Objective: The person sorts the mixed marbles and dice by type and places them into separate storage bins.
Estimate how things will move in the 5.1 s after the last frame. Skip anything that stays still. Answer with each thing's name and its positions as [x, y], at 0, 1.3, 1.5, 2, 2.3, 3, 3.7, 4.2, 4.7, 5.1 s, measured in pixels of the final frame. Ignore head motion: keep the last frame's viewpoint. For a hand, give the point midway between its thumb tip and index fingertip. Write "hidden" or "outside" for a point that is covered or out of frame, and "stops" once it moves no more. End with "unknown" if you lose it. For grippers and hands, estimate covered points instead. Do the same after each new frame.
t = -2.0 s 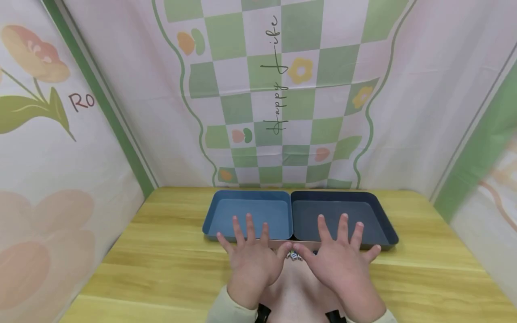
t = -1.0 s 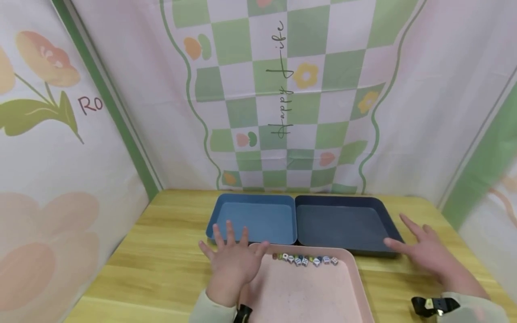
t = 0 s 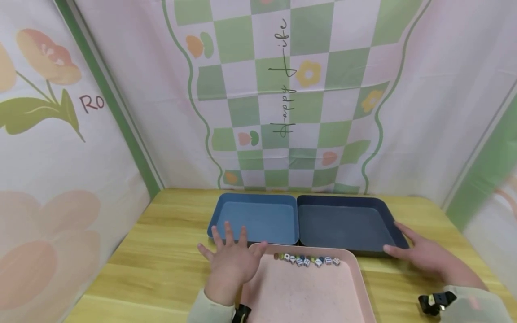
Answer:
left hand: [265, 235] [285, 244] [283, 247] [283, 251] [285, 253] [286, 261] stops

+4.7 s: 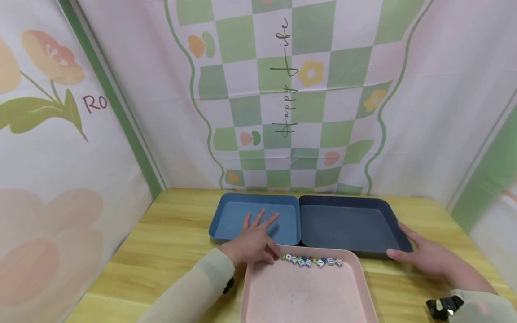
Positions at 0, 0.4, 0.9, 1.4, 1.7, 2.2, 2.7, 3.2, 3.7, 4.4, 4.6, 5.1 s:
dark red marble: [276, 257] [275, 259] [275, 259] [276, 260] [276, 260] [276, 259] [267, 236] [245, 205] [239, 198] [244, 201] hidden hidden
left hand: [288, 260] [286, 261] [286, 262] [288, 262] [288, 261] [287, 260] [279, 236] [256, 206] [249, 199] [255, 203] [257, 200] [256, 196]

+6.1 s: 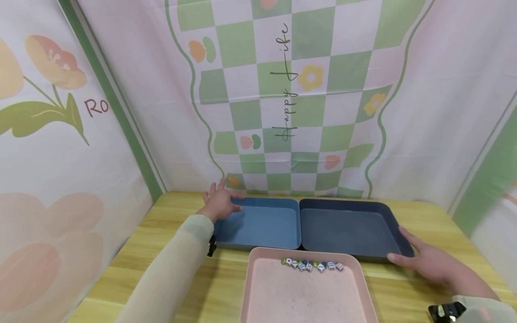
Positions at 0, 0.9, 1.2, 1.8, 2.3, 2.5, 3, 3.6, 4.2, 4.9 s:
left hand: [253, 204] [280, 221] [289, 231] [296, 251] [297, 258] [296, 260] [295, 263] [295, 266] [293, 266] [291, 270]

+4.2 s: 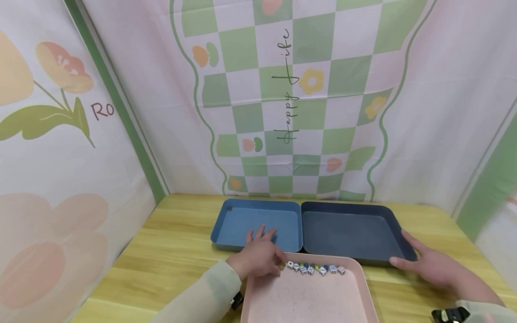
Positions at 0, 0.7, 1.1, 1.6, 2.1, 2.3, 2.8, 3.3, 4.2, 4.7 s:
yellow-green marble: [283, 266] [280, 269] [281, 269] [282, 271] [281, 271] [280, 270] [277, 260] [273, 241] [265, 207] [254, 206]
left hand: [295, 269] [292, 273] [292, 274] [292, 276] [292, 273] [290, 272] [289, 260] [285, 241] [278, 208] [266, 206]

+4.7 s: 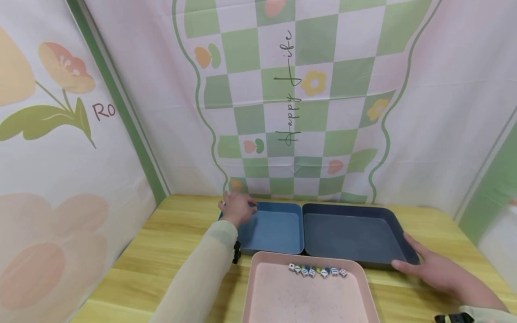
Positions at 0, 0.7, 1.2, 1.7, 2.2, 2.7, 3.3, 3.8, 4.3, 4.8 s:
yellow-green marble: [255, 207] [251, 211] [251, 211] hidden hidden hidden hidden [242, 209] stops
left hand: [267, 207] [265, 210] [265, 210] [265, 204] [264, 206] [271, 208] [289, 220] [305, 238] [310, 250] [307, 256]

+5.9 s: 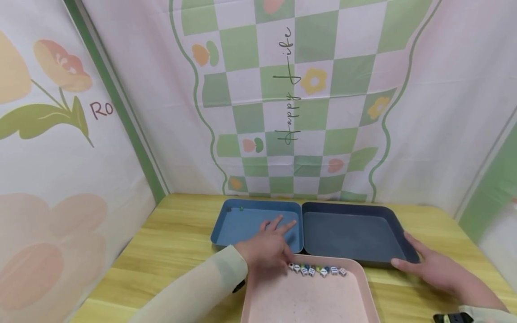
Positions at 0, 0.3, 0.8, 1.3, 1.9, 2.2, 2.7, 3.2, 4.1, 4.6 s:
white die: [292, 266] [291, 268] [288, 270] [288, 270] [290, 272] [294, 273] [300, 267] [310, 248] [317, 226] [319, 221]
left hand: [302, 267] [301, 270] [301, 272] [301, 274] [302, 275] [305, 276] [311, 269] [322, 250] [330, 226] [332, 221]

